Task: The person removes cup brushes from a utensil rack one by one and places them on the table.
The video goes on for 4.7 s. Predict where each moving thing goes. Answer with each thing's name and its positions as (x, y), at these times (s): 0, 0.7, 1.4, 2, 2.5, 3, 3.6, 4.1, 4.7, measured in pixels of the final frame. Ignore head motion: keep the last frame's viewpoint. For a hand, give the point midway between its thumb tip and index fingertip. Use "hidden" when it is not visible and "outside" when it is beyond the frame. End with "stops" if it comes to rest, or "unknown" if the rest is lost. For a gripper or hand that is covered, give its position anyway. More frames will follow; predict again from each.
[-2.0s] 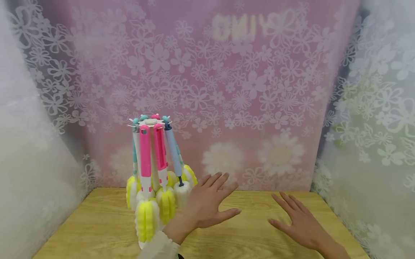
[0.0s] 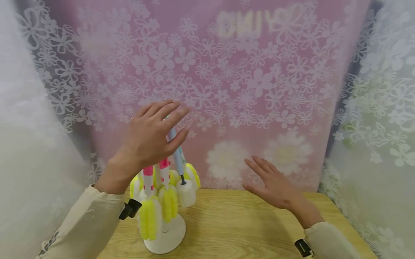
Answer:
light blue cup brush with white sponge: (181, 168) (181, 168) (181, 168) (178, 167) (187, 165) (207, 172) (223, 186) (220, 208) (211, 222)
left hand: (192, 120) (168, 125) stops
right hand: (250, 171) (239, 179) (193, 161) (180, 164) (191, 163) (212, 169) (227, 179) (223, 197) (214, 217)

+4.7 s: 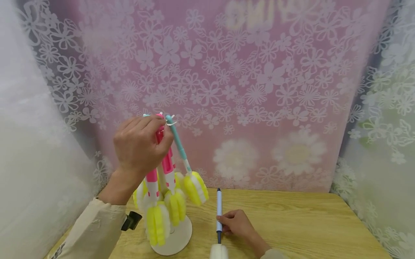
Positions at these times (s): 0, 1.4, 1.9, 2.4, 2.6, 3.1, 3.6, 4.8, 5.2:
teal cup brush with yellow sponge: (186, 161) (186, 161) (186, 161) (186, 161) (186, 161) (182, 170) (183, 173) (247, 212) (243, 223)
left hand: (170, 124) (169, 131) (169, 132) (175, 122) (172, 121) (166, 127) (164, 128) (167, 130) (161, 130)
right hand: (221, 218) (224, 223) (231, 219) (225, 187) (215, 171) (184, 162) (184, 164) (246, 198) (243, 211)

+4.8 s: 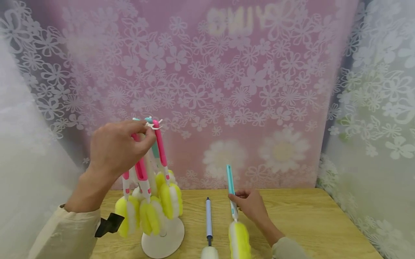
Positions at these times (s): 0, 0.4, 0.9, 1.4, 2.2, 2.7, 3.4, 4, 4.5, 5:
teal cup brush with yellow sponge: (233, 209) (231, 220) (225, 226) stops
pink cup brush with yellow sponge: (165, 168) (165, 168) (165, 168) (165, 168) (165, 168) (165, 168) (165, 168) (154, 170) (159, 170) (195, 166)
left hand: (153, 133) (148, 133) (143, 133) (144, 133) (148, 131) (148, 131) (145, 127) (152, 129) (149, 130) (144, 132)
right hand: (235, 196) (233, 209) (227, 217) (228, 220) (228, 218) (229, 208) (182, 163) (158, 164) (161, 164) (200, 154)

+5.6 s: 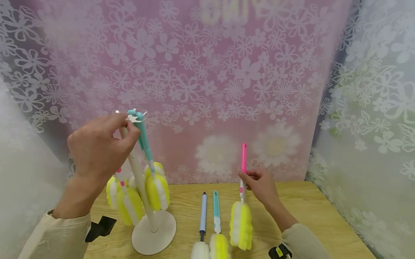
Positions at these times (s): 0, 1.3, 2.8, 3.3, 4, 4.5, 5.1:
pink cup brush with yellow sponge: (243, 194) (236, 222) stops
left hand: (132, 127) (133, 120) (128, 119) (140, 122) (135, 125) stops
right hand: (244, 175) (236, 214) (243, 203) (212, 183) (157, 159) (149, 159) (158, 158)

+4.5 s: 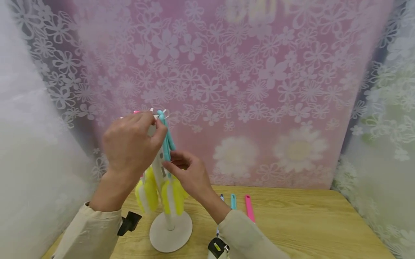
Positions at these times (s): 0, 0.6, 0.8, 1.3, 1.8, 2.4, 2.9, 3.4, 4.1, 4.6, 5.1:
teal cup brush with yellow sponge: (168, 166) (176, 167) (189, 168) (250, 177) (284, 204) (280, 225) (273, 230) stops
left hand: (158, 125) (159, 123) (158, 123) (156, 119) (155, 118) (153, 115) (153, 116) (152, 115) (153, 122) (158, 120) (158, 120)
right hand: (170, 159) (179, 159) (191, 159) (253, 165) (285, 185) (280, 213) (273, 221) (273, 224) (278, 219) (267, 206) (241, 188)

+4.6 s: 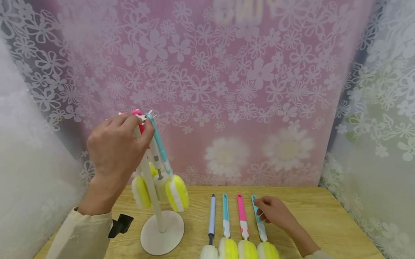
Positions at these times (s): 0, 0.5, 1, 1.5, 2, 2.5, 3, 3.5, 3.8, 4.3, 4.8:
teal cup brush with yellow sponge: (167, 164) (167, 164) (167, 164) (162, 168) (162, 169) (171, 168) (203, 166) (254, 171) (282, 185) (291, 209) (287, 225)
right hand: (258, 204) (231, 187) (191, 168) (164, 161) (162, 163) (171, 160) (203, 157) (256, 160) (285, 170) (291, 195) (285, 214)

